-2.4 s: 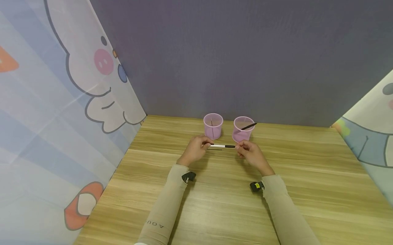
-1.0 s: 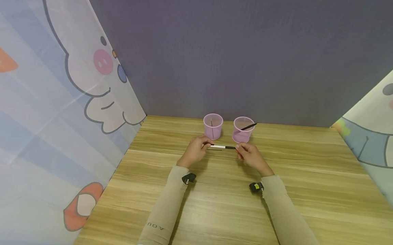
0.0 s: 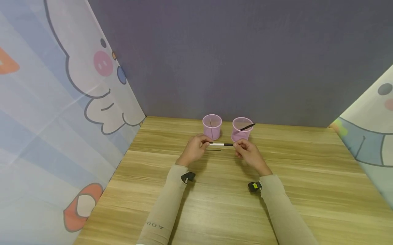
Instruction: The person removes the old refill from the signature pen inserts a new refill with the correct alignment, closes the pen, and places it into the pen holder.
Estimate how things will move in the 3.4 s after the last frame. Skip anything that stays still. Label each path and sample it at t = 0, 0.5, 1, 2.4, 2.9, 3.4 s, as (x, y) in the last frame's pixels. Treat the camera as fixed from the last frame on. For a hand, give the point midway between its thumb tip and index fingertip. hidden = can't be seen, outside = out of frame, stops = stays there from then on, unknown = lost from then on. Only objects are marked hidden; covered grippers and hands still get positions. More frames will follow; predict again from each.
black and white signature pen: (222, 144) (224, 145) (225, 144) (230, 141) (243, 131) (253, 125)
right hand: (236, 148) (237, 148) (239, 146) (247, 141) (262, 133) (270, 126)

